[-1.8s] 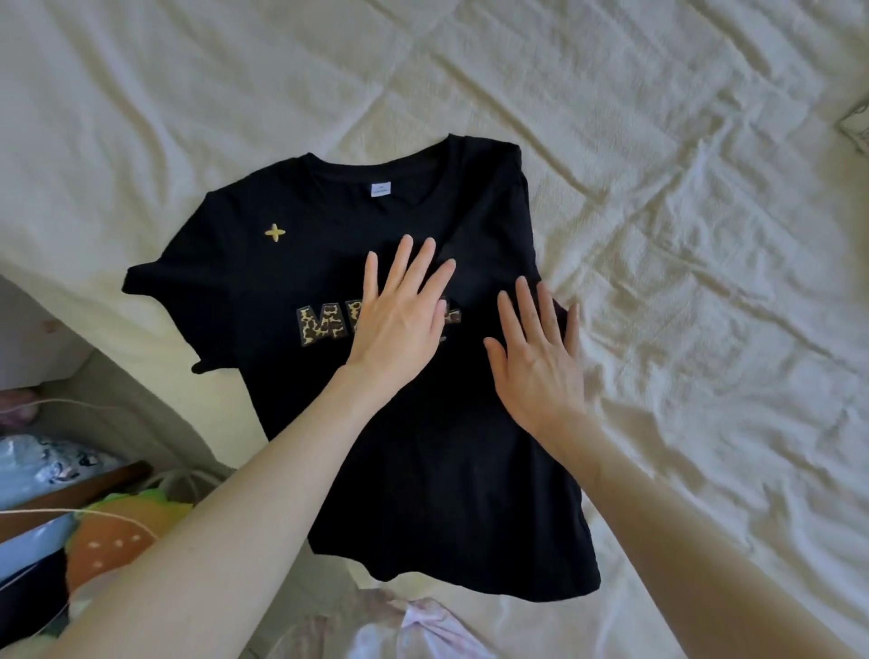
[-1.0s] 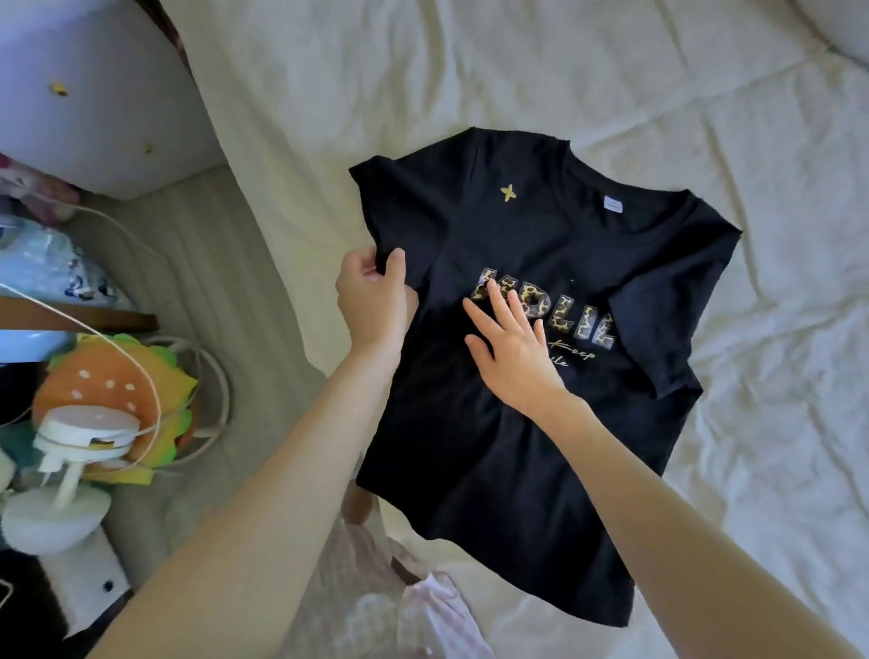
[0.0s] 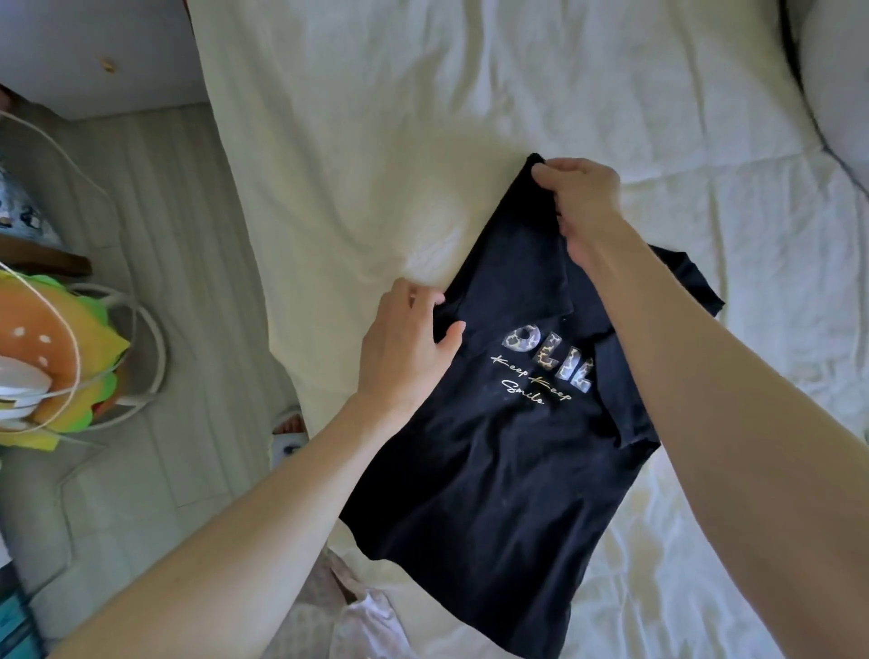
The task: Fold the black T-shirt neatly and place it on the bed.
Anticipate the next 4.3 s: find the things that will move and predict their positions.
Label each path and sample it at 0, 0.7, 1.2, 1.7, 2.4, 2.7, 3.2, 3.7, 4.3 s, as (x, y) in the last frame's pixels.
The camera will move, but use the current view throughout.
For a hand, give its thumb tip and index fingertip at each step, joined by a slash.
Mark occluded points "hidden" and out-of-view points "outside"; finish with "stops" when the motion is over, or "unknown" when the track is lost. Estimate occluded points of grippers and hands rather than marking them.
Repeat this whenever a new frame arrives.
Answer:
black printed T-shirt: (523, 401) (518, 402) (511, 390) (505, 375) (482, 420) (477, 445) (530, 400) (524, 353) (519, 350)
left hand: (458, 318)/(435, 294) (456, 315)/(428, 290) (393, 369)/(385, 370) (308, 481)/(318, 485) (233, 557)/(231, 574) (236, 555)/(235, 570) (411, 337)/(411, 334) (477, 243)/(477, 225) (463, 302)/(457, 243)
right hand: (525, 172)/(532, 169) (483, 296)/(494, 253) (476, 401)/(493, 359) (559, 585)/(584, 575) outside outside (745, 536)/(748, 547) (710, 403)/(695, 388) (676, 442)/(683, 436)

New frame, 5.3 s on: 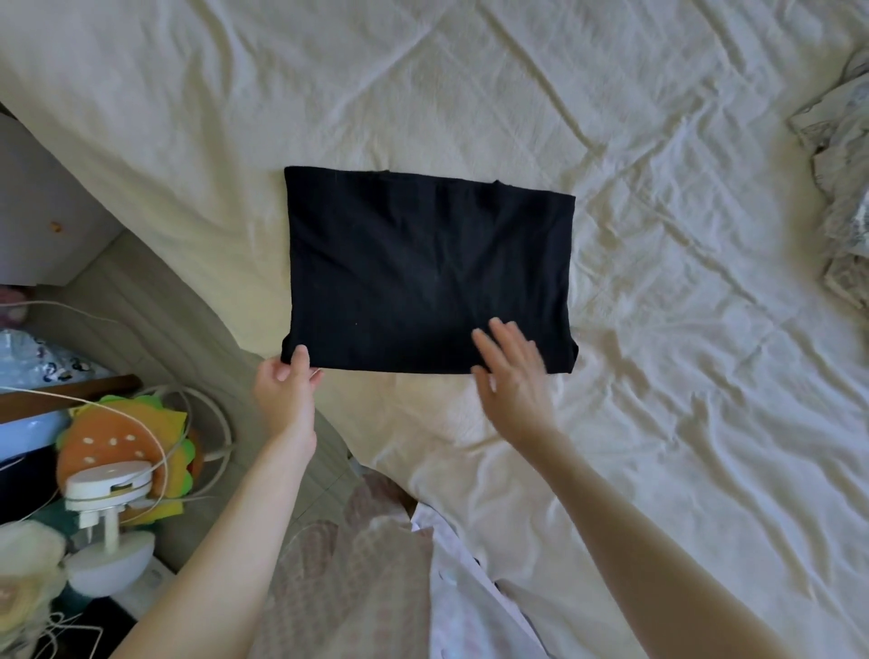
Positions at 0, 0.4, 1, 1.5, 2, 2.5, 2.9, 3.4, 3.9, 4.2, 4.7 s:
black printed T-shirt: (429, 274) (493, 268) (506, 279) (501, 315) (501, 336) (499, 311) (499, 313) (494, 315) (485, 433) (550, 560) outside
left hand: (299, 350)/(302, 359) (530, 325)/(519, 316) (454, 361)/(452, 343) (441, 374)/(442, 384) (441, 355)/(437, 362) (480, 343)/(495, 292) (485, 324)/(473, 275) (435, 301)/(437, 294) (411, 418)/(413, 395) (471, 536)/(475, 510) outside
right hand: (479, 364)/(480, 332) (595, 324)/(559, 325) (573, 351)/(571, 356) (555, 398)/(553, 398) (581, 374)/(586, 387) (519, 338)/(518, 299) (534, 313)/(533, 294) (551, 319)/(544, 319) (567, 450)/(553, 437) (652, 626)/(636, 594) outside

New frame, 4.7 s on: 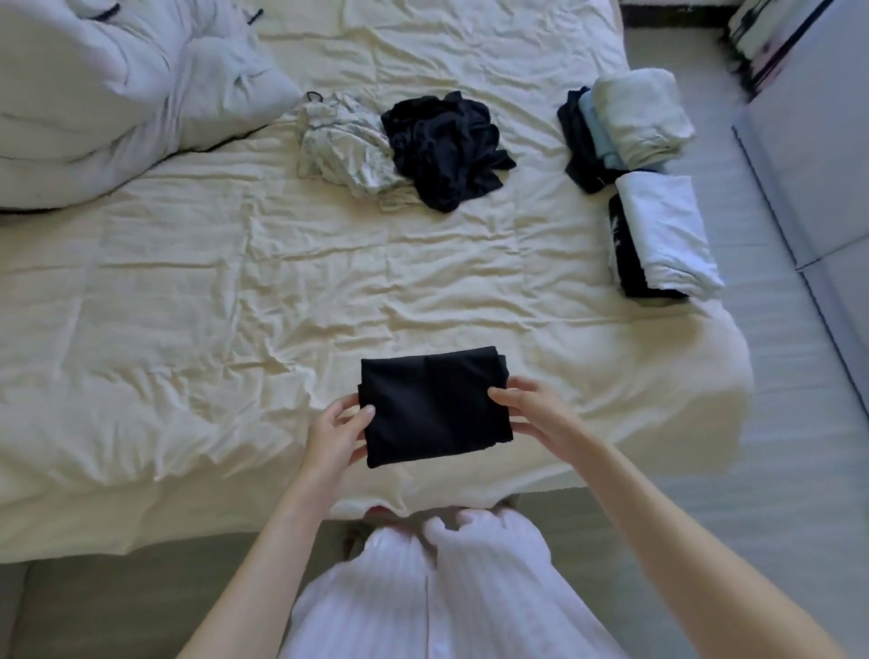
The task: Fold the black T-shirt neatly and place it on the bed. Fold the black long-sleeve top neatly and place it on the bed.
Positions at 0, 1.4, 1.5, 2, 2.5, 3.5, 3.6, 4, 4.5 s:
black printed T-shirt: (434, 406) (682, 221) (680, 223) (669, 219) stops
black long-sleeve top: (447, 148) (447, 148) (447, 148) (447, 148) (447, 148) (445, 167) (445, 176) (453, 277) (339, 355)
left hand: (371, 406)/(369, 392) (675, 236)/(680, 215) (674, 236)/(677, 216) (552, 290)/(547, 264) (416, 276)/(397, 243) (421, 298)/(411, 286) (425, 306)/(413, 287) (434, 247)/(433, 237) (175, 289)/(187, 281)
right hand: (488, 390)/(481, 386) (694, 251)/(698, 234) (693, 252)/(695, 239) (584, 280)/(586, 259) (458, 226)/(460, 204) (469, 232)/(467, 237) (472, 242)/(469, 245) (448, 193)/(441, 193) (345, 141)/(332, 162)

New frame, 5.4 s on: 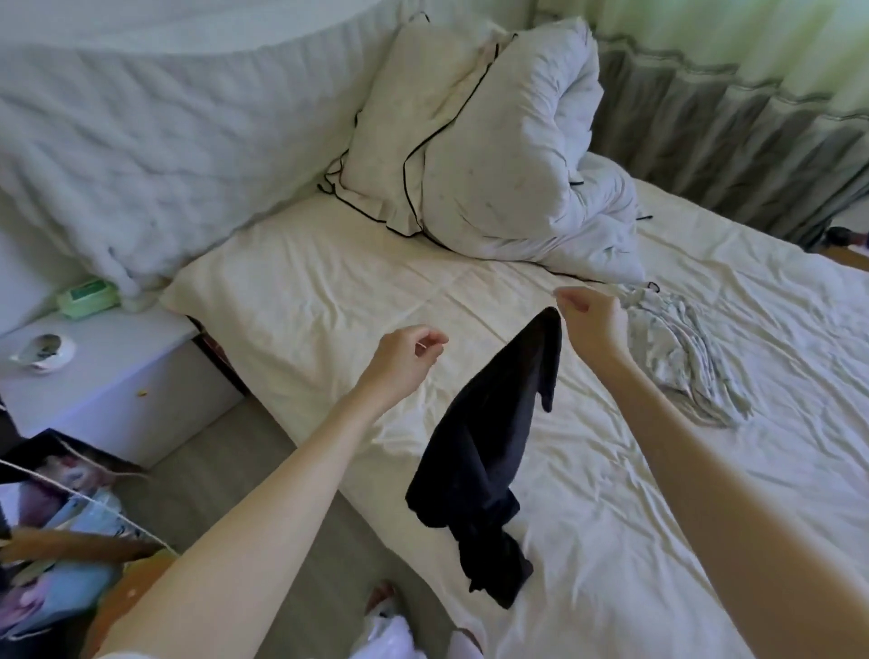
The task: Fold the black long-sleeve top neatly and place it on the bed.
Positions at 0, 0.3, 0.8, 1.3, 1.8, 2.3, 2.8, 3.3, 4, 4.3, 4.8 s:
black long-sleeve top: (478, 448) (461, 441) (464, 436) (456, 438) (447, 436) (443, 440) (409, 369) (394, 247) (391, 313) (397, 353) (377, 445)
left hand: (438, 345)/(447, 341) (392, 455)/(400, 449) (433, 500)/(418, 496) (339, 465)/(346, 458) (348, 455)/(357, 450) (369, 444)/(366, 449) (305, 271)/(315, 274) (265, 111)/(276, 122) (262, 213)/(263, 219) (266, 318)/(272, 314) (198, 368)/(183, 370)
right hand: (563, 299)/(553, 290) (496, 418)/(499, 409) (453, 477)/(452, 459) (506, 415)/(501, 417) (432, 436)/(433, 430) (463, 408)/(454, 411) (503, 253)/(494, 243) (524, 112)/(532, 117) (509, 184)/(507, 183) (509, 248)/(506, 250) (586, 327)/(593, 332)

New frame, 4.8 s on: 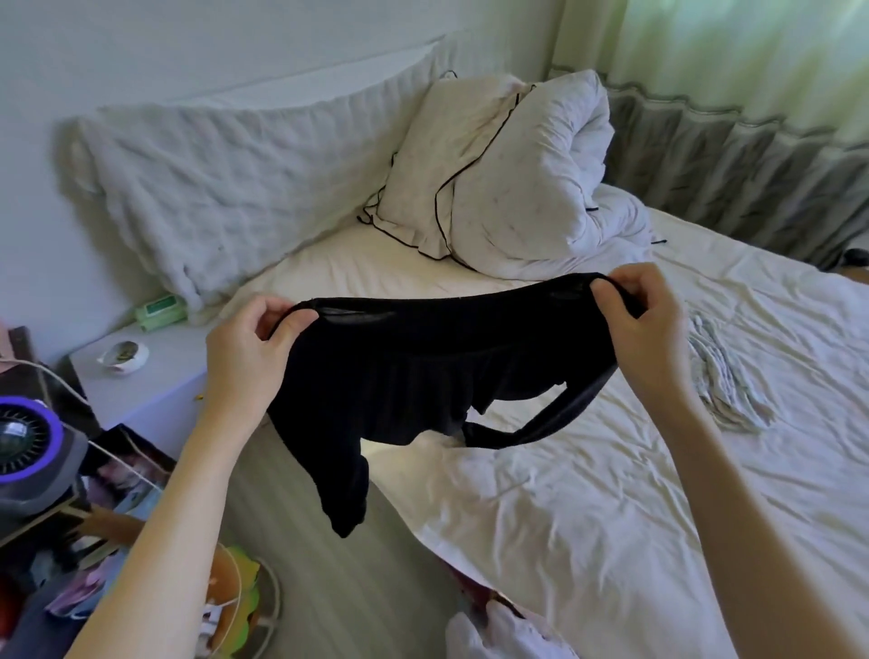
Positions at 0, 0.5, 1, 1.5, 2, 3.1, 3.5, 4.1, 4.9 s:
black long-sleeve top: (434, 374) (456, 376) (447, 363) (453, 405) (452, 399) (440, 396) (437, 393) (433, 399) (434, 414)
left hand: (311, 308)/(301, 310) (317, 215)/(301, 218) (380, 261)/(373, 262) (380, 407)/(375, 414) (380, 396)/(368, 397) (343, 341)/(337, 338) (392, 435)/(392, 442) (373, 464)/(372, 463) (350, 516)/(347, 505)
right hand: (593, 279)/(598, 283) (609, 209)/(618, 215) (487, 253)/(492, 253) (502, 392)/(508, 392) (528, 416)/(524, 417) (391, 400)/(398, 384) (410, 444)/(413, 427) (417, 465)/(420, 446) (508, 504)/(516, 510)

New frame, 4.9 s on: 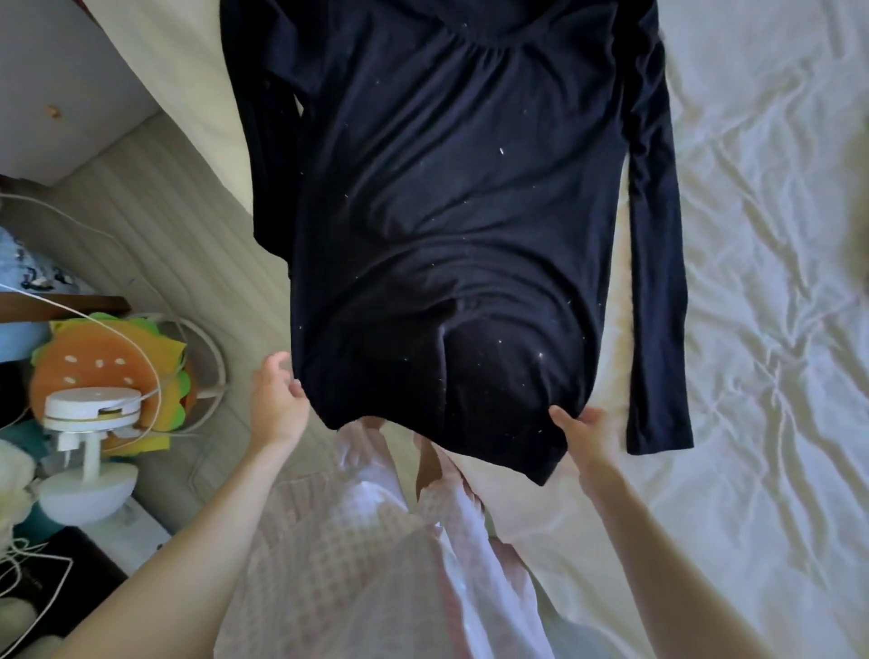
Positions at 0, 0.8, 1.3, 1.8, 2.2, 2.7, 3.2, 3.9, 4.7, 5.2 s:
black long-sleeve top: (455, 217) (478, 223) (472, 233) (469, 223) (528, 209) (475, 211) (451, 201) (475, 200) (484, 191) (495, 186)
left hand: (290, 385)/(286, 360) (463, 460)/(493, 413) (500, 460)/(521, 439) (535, 395)/(551, 344) (560, 331)/(567, 334) (474, 303)/(479, 299) (361, 290)/(370, 282) (601, 38)/(610, 32) (626, 21)/(627, 1) (639, 38)/outside
right hand: (550, 408)/(555, 410) (563, 461)/(564, 472) (616, 479)/(617, 492) (676, 437)/(662, 442) (724, 347)/(718, 338) (535, 368)/(518, 362) (530, 261)/(525, 267) (645, 117)/(610, 133) (639, 157)/(617, 169) (654, 158)/(649, 148)

